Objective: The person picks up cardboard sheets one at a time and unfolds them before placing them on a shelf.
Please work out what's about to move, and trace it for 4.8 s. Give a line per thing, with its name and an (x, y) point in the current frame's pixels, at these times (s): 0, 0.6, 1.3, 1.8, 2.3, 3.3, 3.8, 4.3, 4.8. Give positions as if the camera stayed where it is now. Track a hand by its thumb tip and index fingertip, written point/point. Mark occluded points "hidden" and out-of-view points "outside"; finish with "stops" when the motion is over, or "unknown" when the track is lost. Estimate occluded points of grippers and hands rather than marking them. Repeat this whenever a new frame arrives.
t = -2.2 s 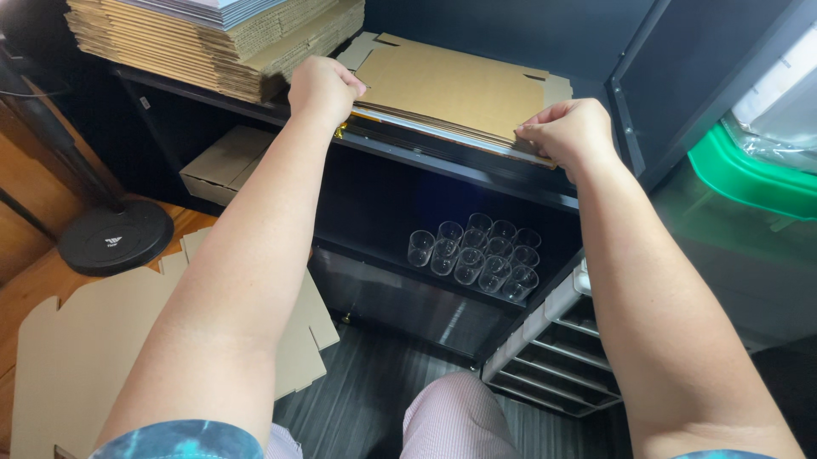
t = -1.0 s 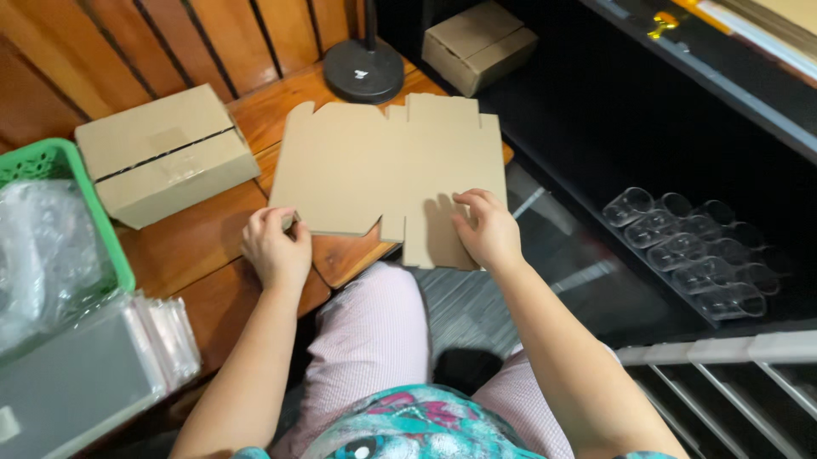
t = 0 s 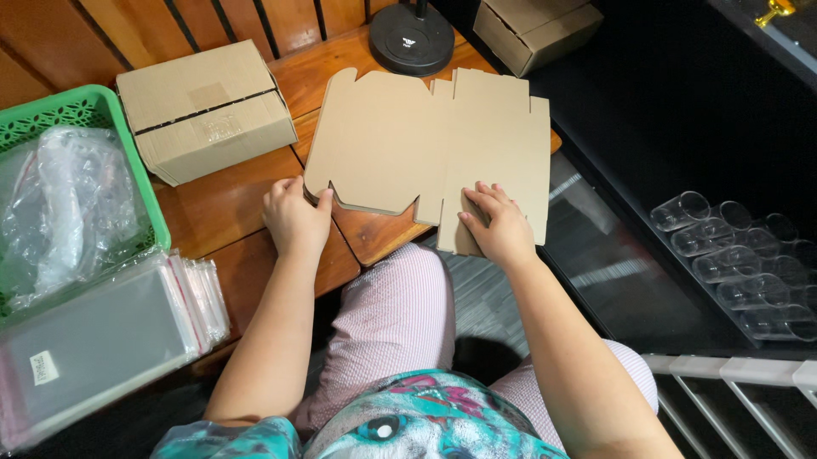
brown die-cut cardboard sheet: (434, 150) (435, 147) (435, 143) (435, 140) (465, 139) (528, 151) (535, 130) (481, 114) (468, 130)
left hand: (327, 193)/(300, 180) (326, 185)/(299, 167) (334, 155)/(322, 155) (353, 144)/(328, 139) (427, 144)/(457, 140) (497, 164)/(471, 155) (515, 152)/(500, 144) (495, 150)/(468, 147) (400, 134)/(385, 127)
right hand: (463, 216)/(466, 192) (463, 215)/(466, 192) (463, 215)/(466, 192) (463, 216)/(465, 193) (446, 231)/(477, 180) (508, 199)/(506, 202) (566, 202)/(568, 204) (540, 195)/(555, 194) (547, 199)/(564, 192)

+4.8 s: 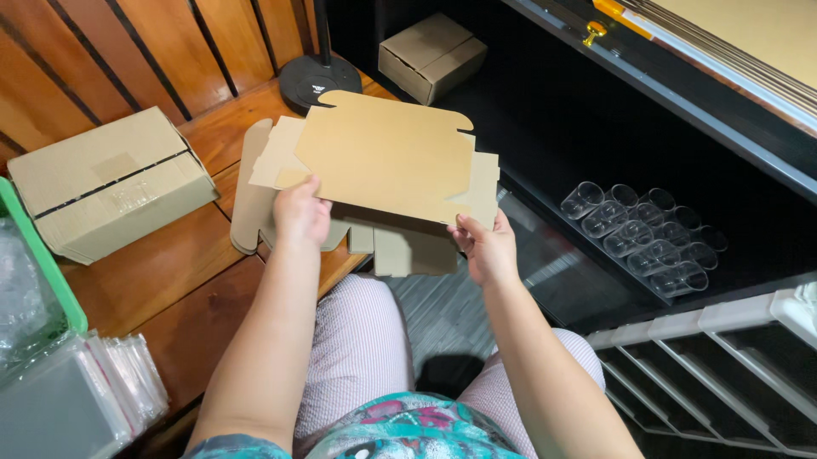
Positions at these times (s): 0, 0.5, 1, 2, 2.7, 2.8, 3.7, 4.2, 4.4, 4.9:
brown die-cut cardboard sheet: (380, 163) (404, 167) (535, 93) outside (744, 14) (740, 17) (732, 29) stops
left hand: (318, 176)/(305, 172) (304, 199)/(289, 174) (383, 123)/(385, 113) outside outside outside outside (442, 154)/(421, 129) (330, 202)/(315, 187) (262, 255)/(245, 244)
right hand: (458, 214)/(473, 206) (510, 221)/(520, 208) (720, 214)/(729, 181) outside outside outside outside (677, 148)/(709, 125) (557, 179)/(565, 164) (407, 241)/(407, 221)

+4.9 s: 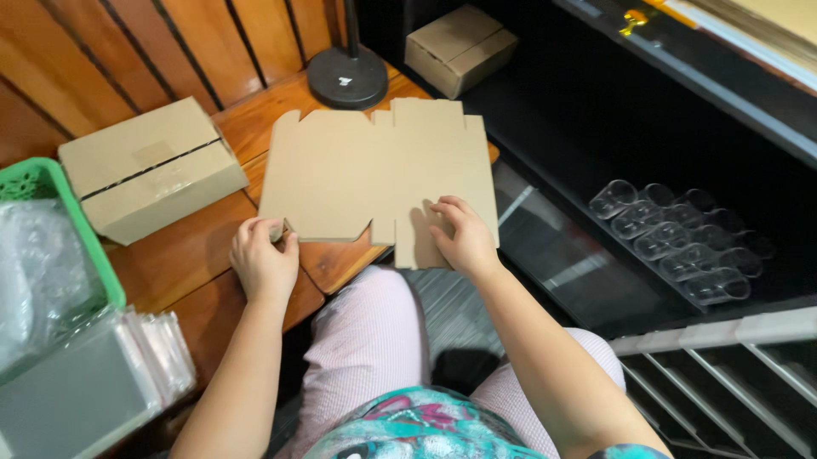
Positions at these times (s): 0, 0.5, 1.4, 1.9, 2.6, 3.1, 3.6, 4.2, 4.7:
brown die-cut cardboard sheet: (383, 179) (383, 179) (368, 175) (367, 171) (369, 167) (388, 161) (439, 136) (455, 172) (454, 171)
left hand: (293, 238)/(277, 226) (286, 234)/(257, 220) (282, 230)/(255, 218) (278, 205)/(251, 202) (332, 210)/(317, 202) (384, 187)/(385, 178) (420, 208)/(406, 194) (424, 207)/(408, 194) (419, 191)/(408, 185)
right hand: (433, 229)/(434, 209) (413, 231)/(413, 213) (412, 235)/(414, 213) (412, 235)/(414, 213) (413, 236)/(414, 213) (417, 220)/(423, 202) (559, 191)/(511, 177) (506, 216)/(516, 203) (505, 221)/(516, 207)

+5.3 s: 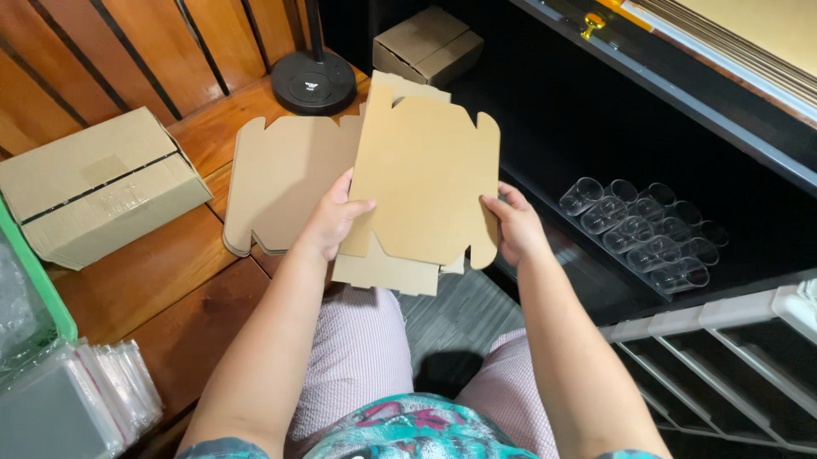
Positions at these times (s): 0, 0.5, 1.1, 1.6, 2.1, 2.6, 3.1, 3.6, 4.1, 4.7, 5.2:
brown die-cut cardboard sheet: (424, 181) (414, 220) (396, 148) (402, 145) (490, 95) (746, 10) outside outside (763, 1) (765, 3) (768, 6)
left hand: (376, 205)/(364, 165) (355, 222)/(371, 182) (280, 183)/(312, 167) (335, 207)/(309, 173) (384, 162)/(373, 102) (622, 21)/outside outside outside outside outside outside
right hand: (483, 196)/(490, 182) (508, 190)/(512, 144) (503, 182)/(514, 156) (498, 193)/(513, 159) (643, 209)/(659, 148) outside outside outside outside outside outside

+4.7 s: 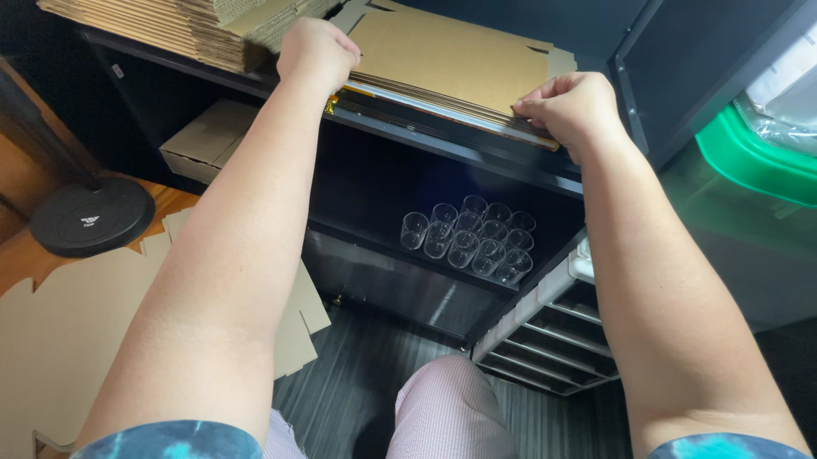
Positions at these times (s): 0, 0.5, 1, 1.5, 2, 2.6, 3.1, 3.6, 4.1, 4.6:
left hand: (345, 58)/(360, 60) (353, 58)/(361, 65) (273, 89)/(236, 56) (85, 392)/(42, 384) (51, 440)/(13, 435) (30, 450)/outside (24, 451)/outside (23, 449)/outside (21, 447)/outside (19, 445)/outside
right hand: (513, 107)/(524, 109) (515, 107)/(527, 112) (437, 134)/(442, 109) (294, 295)/(289, 274) (226, 364)/(214, 338) stops

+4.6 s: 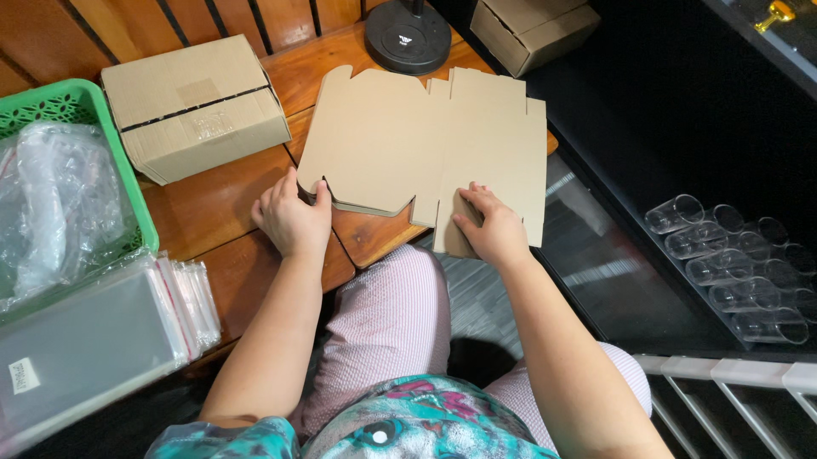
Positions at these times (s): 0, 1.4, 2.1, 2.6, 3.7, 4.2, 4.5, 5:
brown die-cut cardboard sheet: (429, 150) (463, 141) (515, 155) (533, 148) (461, 116) (476, 105) (512, 91) outside
left hand: (321, 187)/(293, 172) (434, 139)/(457, 126) (472, 184)/(454, 169) (501, 157)/(486, 155) (453, 130)/(435, 129) (374, 108)/(365, 99) (384, 109)/(390, 90) (618, 9)/(616, 37)
right hand: (456, 218)/(461, 192) (456, 220)/(464, 191) (484, 198)/(481, 205) (511, 206)/(511, 208) (518, 204)/(555, 186) (563, 197)/(596, 171) (637, 195)/(684, 150) outside

